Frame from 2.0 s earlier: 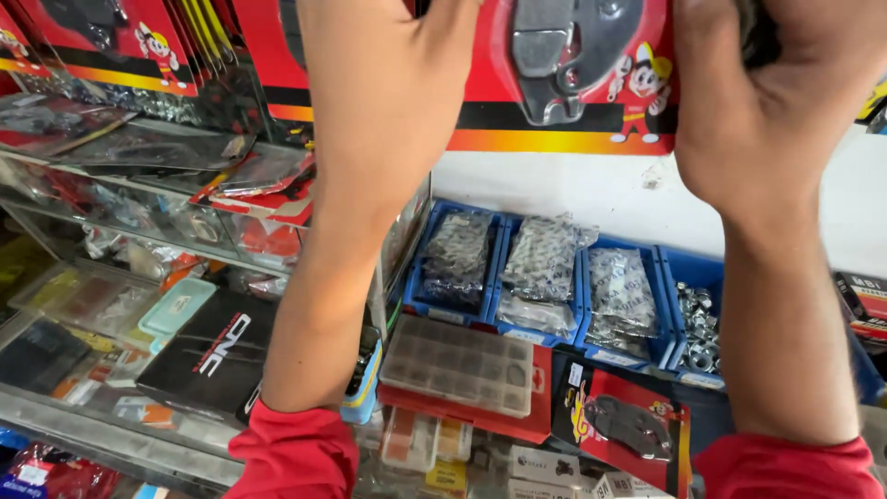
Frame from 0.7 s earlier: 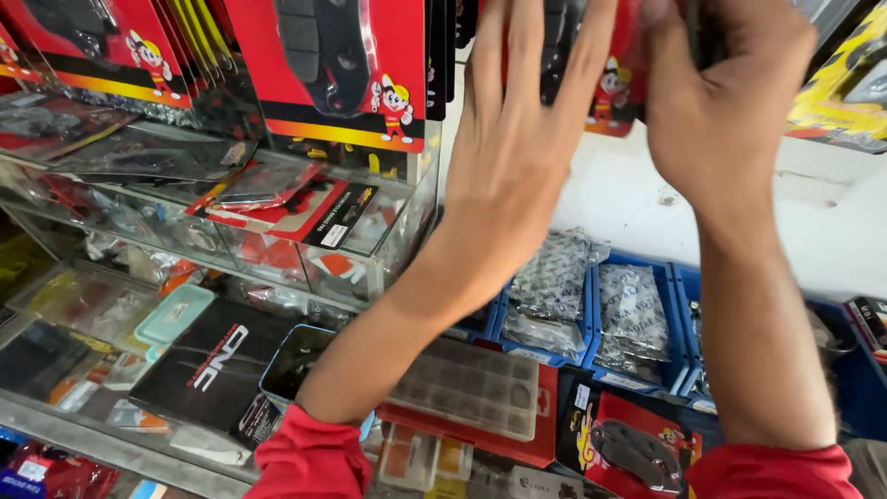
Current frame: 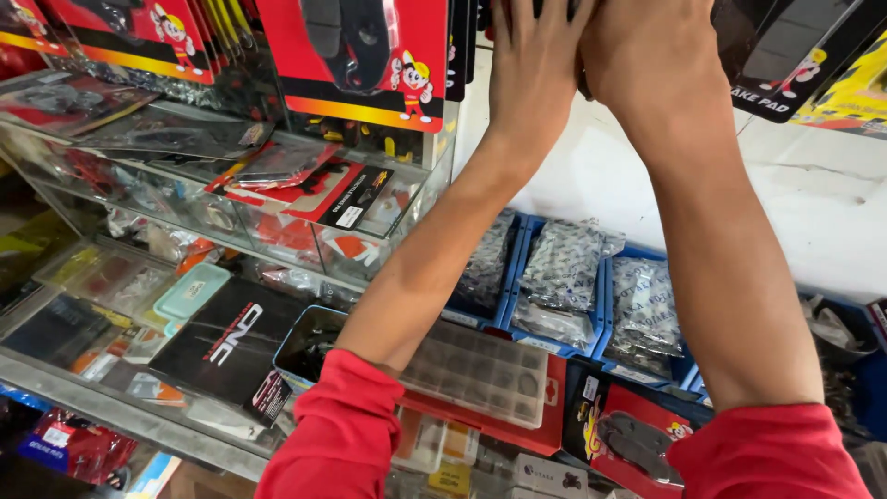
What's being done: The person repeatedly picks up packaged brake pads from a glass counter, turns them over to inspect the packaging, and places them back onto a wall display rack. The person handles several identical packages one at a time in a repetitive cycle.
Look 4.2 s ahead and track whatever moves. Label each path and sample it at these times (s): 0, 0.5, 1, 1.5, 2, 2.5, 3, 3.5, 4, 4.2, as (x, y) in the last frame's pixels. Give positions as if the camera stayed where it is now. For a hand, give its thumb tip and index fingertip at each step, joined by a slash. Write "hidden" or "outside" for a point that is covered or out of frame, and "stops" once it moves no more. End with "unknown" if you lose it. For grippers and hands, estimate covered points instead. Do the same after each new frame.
red brake pad package: (632, 437) (632, 437) (632, 437) (606, 427) (634, 394) (528, 436) (458, 425) (481, 422) stops
dark wiping cloth: (685, 132) (660, 193) hidden hidden hidden hidden hidden hidden (546, 401) (521, 399)
left hand: (553, 43)/outside (604, 192)/(638, 113) (573, 401)/(574, 355) (565, 478)/(556, 422) (559, 473)/(562, 436) (523, 449)/(545, 451) (455, 418)/(479, 410) (432, 417)/(472, 414) (455, 451)/(478, 427) (441, 455)/(470, 431)
right hand: (604, 17)/(612, 8) (628, 173)/(656, 140) (611, 483)/(622, 439) (629, 464)/(607, 410) (672, 433)/(672, 427) (586, 495)/(569, 484) (471, 489)/(453, 427) (534, 454)/(521, 413) (541, 402)/(546, 382) (517, 410)/(515, 387)

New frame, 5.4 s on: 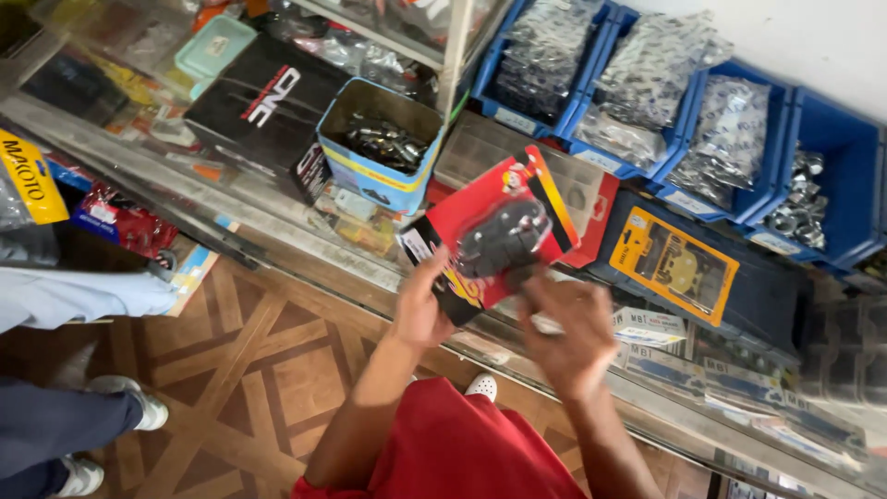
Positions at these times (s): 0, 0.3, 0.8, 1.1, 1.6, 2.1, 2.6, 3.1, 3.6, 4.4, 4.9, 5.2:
red brake pad package: (489, 236) (513, 282) (468, 242) (482, 280) (484, 270) (516, 272) (518, 256) (499, 250) (590, 240) (468, 249) (472, 258) (457, 223)
dark wiping cloth: (527, 277) (562, 233) (445, 302) (528, 230) (561, 230) (692, 261) (530, 258) (612, 248) (568, 257) (490, 274) (499, 193) (480, 253)
left hand: (435, 243)/(470, 244) (488, 283)/(496, 272) (415, 255)/(449, 243) (455, 266)/(474, 270) (444, 263)/(465, 271) (463, 260)/(495, 255) (475, 253)/(500, 246) (453, 242)/(473, 228) (507, 251)/(474, 176) (462, 317)/(438, 280) (454, 256)/(489, 257) (406, 219)/(452, 209)
right hand: (524, 297)/(528, 286) (556, 238)/(563, 224) (462, 319)/(455, 305) (523, 233)/(530, 221) (562, 230)/(564, 215) (730, 282)/(739, 281) (547, 271)/(544, 245) (606, 267)/(606, 245) (580, 292)/(648, 264) (476, 296)/(474, 266) (480, 228)/(470, 198) (469, 280)/(463, 246)

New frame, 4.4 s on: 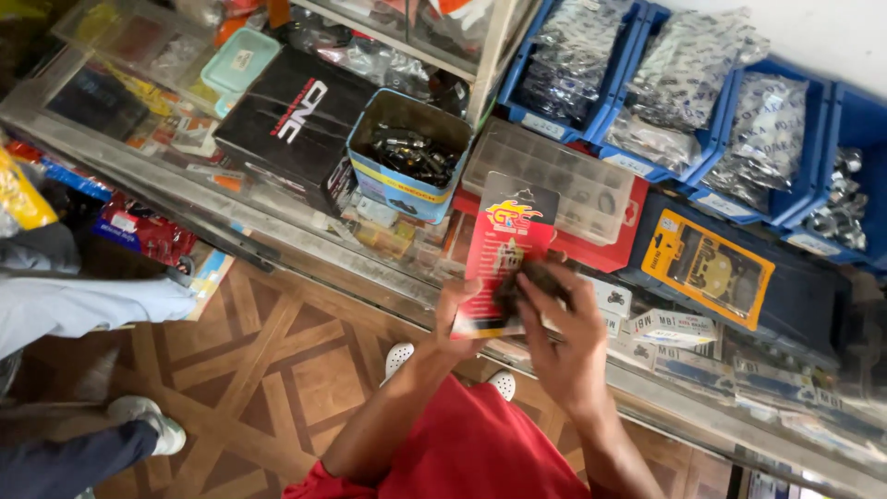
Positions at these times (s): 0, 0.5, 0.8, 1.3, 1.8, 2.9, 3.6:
red brake pad package: (504, 256) (507, 263) (493, 230) (523, 228) (732, 122) hidden hidden
dark wiping cloth: (534, 284) (548, 204) (524, 265) (544, 268) (759, 242) hidden outside
left hand: (499, 325)/(475, 289) (488, 262)/(524, 263) (442, 227)/(487, 215) (473, 224)/(522, 216) (803, 183)/(770, 13) unknown
right hand: (519, 307)/(517, 276) (526, 240)/(518, 211) (514, 292)/(507, 258) (554, 291)/(521, 254) (691, 285)/(717, 168) unknown

